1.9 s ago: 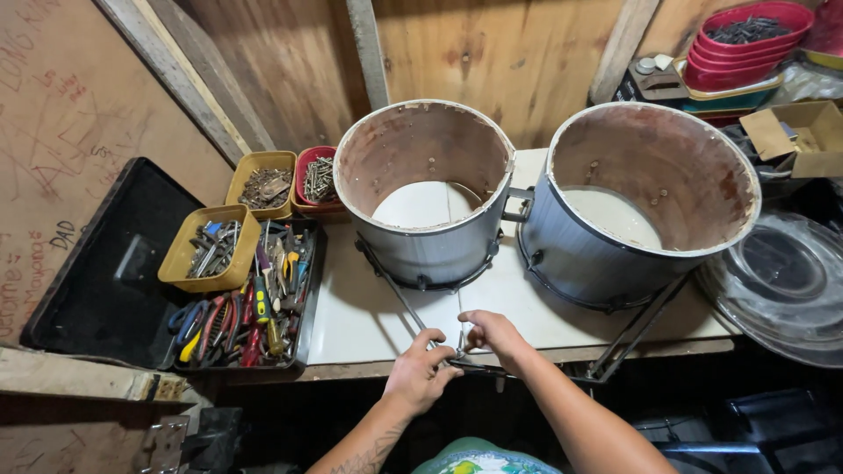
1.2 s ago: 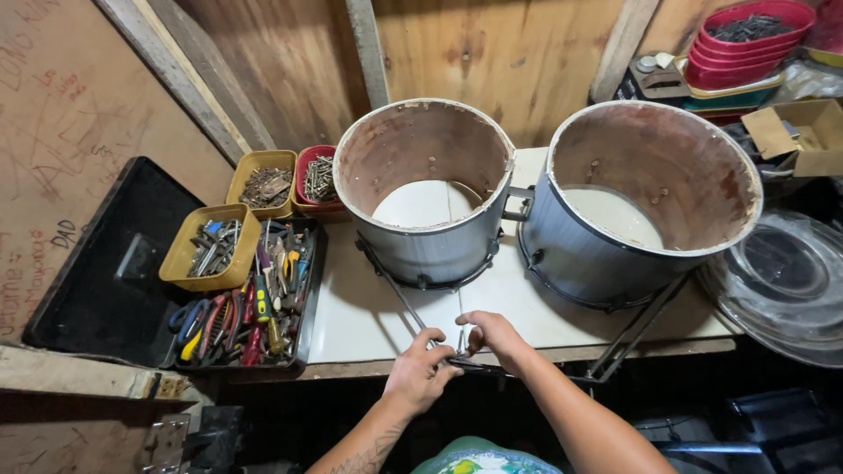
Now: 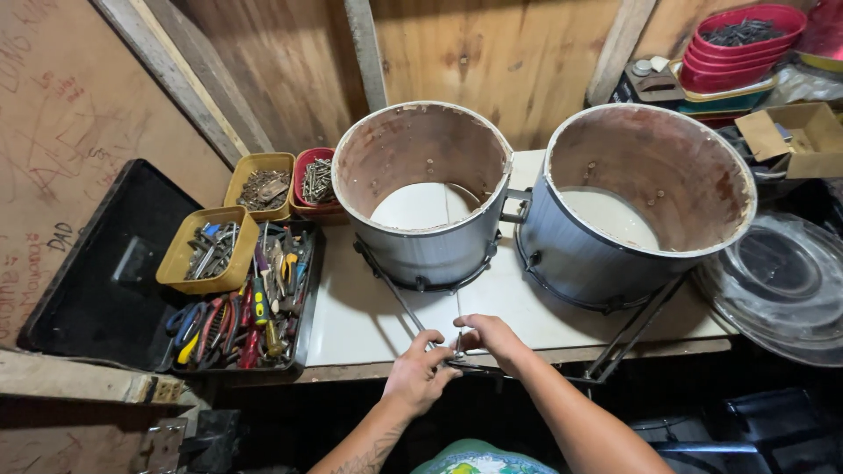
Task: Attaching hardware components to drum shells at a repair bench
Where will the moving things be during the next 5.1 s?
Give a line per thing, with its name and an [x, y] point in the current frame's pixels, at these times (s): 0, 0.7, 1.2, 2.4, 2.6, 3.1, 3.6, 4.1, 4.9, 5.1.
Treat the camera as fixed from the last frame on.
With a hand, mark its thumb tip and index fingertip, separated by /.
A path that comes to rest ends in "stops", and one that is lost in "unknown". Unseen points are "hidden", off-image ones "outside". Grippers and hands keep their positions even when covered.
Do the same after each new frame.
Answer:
left hand: [457, 370]/[454, 356] [459, 370]/[448, 348] [424, 377]/[409, 342] [462, 374]/[471, 358] [462, 368]/[474, 357] [469, 383]/[460, 356] [470, 383]/[466, 352] [501, 349]/[497, 306] [504, 290]/[542, 308] [488, 285]/[528, 286]
right hand: [465, 320]/[454, 327] [461, 332]/[454, 332] [463, 335]/[462, 340] [482, 316]/[480, 313] [485, 328]/[485, 327] [490, 362]/[494, 354] [498, 385]/[505, 356] [499, 349]/[496, 327] [508, 371]/[505, 317] [561, 346]/[562, 315]

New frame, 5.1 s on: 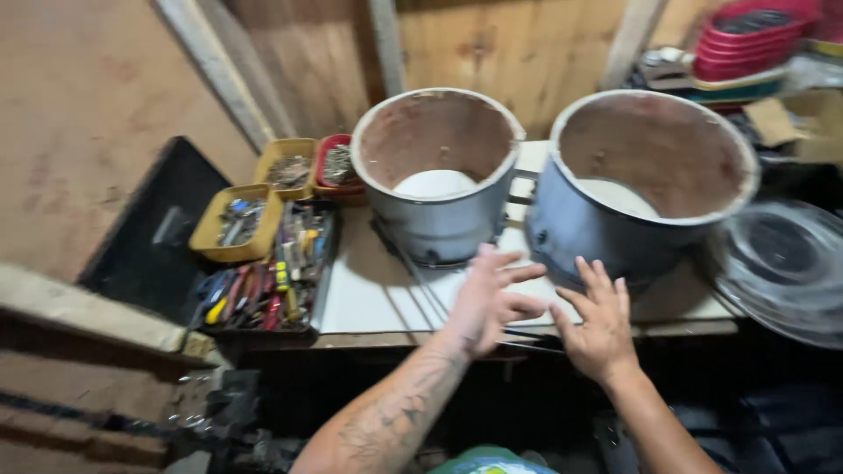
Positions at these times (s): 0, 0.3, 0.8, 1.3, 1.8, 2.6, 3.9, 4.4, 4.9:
left hand: [484, 248]/[523, 253] [555, 338]/[537, 311] [566, 374]/[553, 341] [556, 331]/[548, 331] [591, 313]/[577, 308] [583, 320]/[566, 309] [583, 321]/[588, 306] [589, 318]/[584, 304] [593, 317]/[585, 304]
right hand: [553, 311]/[555, 282] [602, 346]/[605, 328] [615, 357]/[613, 334] [587, 349]/[597, 320] [584, 345]/[583, 335] [586, 345]/[583, 337] [587, 346]/[590, 343] stops

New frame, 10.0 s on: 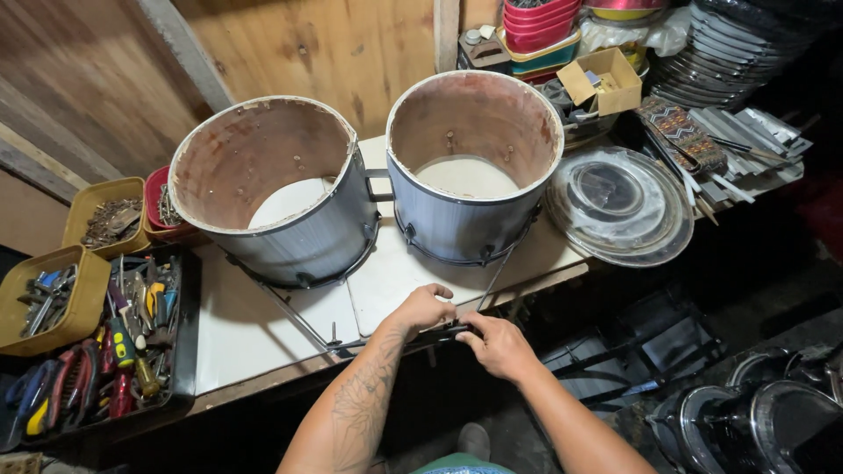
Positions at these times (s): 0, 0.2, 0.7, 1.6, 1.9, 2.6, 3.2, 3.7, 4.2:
right hand: [460, 333]/[458, 322] [460, 334]/[458, 323] [461, 335]/[471, 298] stops

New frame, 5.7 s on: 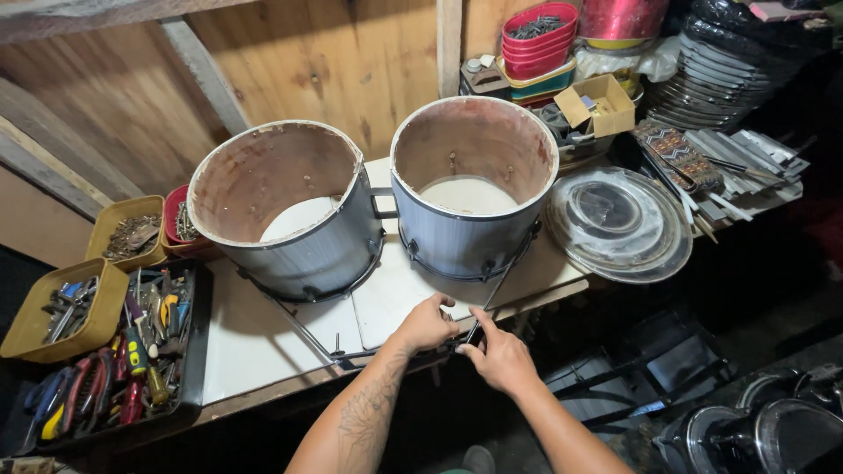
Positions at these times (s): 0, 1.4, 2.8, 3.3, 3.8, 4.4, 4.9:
left hand: [451, 329]/[451, 307] [452, 374]/[452, 338] [86, 302]/[76, 308] [86, 309]/[89, 300] [28, 329]/[43, 323] [69, 329]/[48, 339] [72, 328]/[60, 333]
right hand: [460, 349]/[471, 308] [472, 361]/[470, 314] [473, 354]/[490, 313] [469, 362]/[492, 311] [519, 313]/[514, 316] [470, 352]/[490, 310] [471, 357]/[489, 311]

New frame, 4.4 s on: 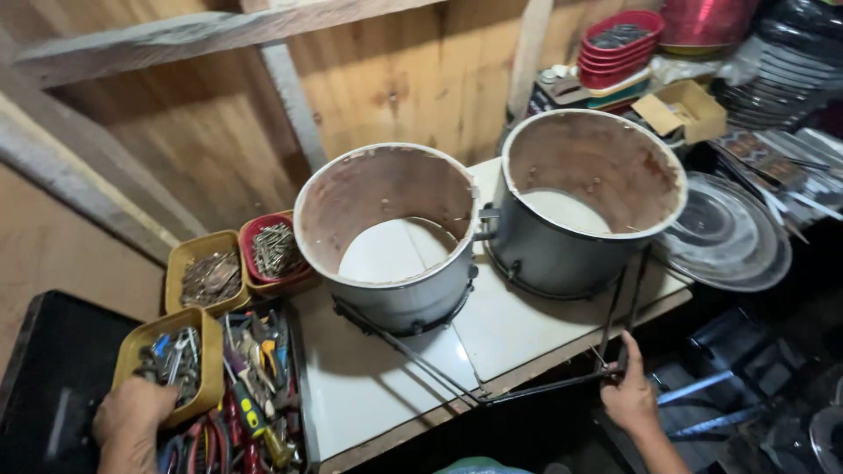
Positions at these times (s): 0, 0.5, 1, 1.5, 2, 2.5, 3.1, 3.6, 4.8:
pair of joined drum shells with metal carrier frame: [489, 230] [489, 230] [489, 230] [489, 230] [493, 261] [491, 262] [494, 241] [486, 240] [480, 235]
small silver wrench: hidden [167, 370] [224, 357] [304, 339] [423, 453] [452, 464] [381, 365] [352, 327] [558, 205]
right hand: [611, 379]/[627, 333] [614, 385]/[626, 334] [614, 391]/[611, 351] [591, 391]/[606, 378] [594, 459]/[601, 445] [624, 417]/[622, 396] [545, 407]/[552, 396] [495, 397]/[504, 388] [550, 206]/[546, 211]

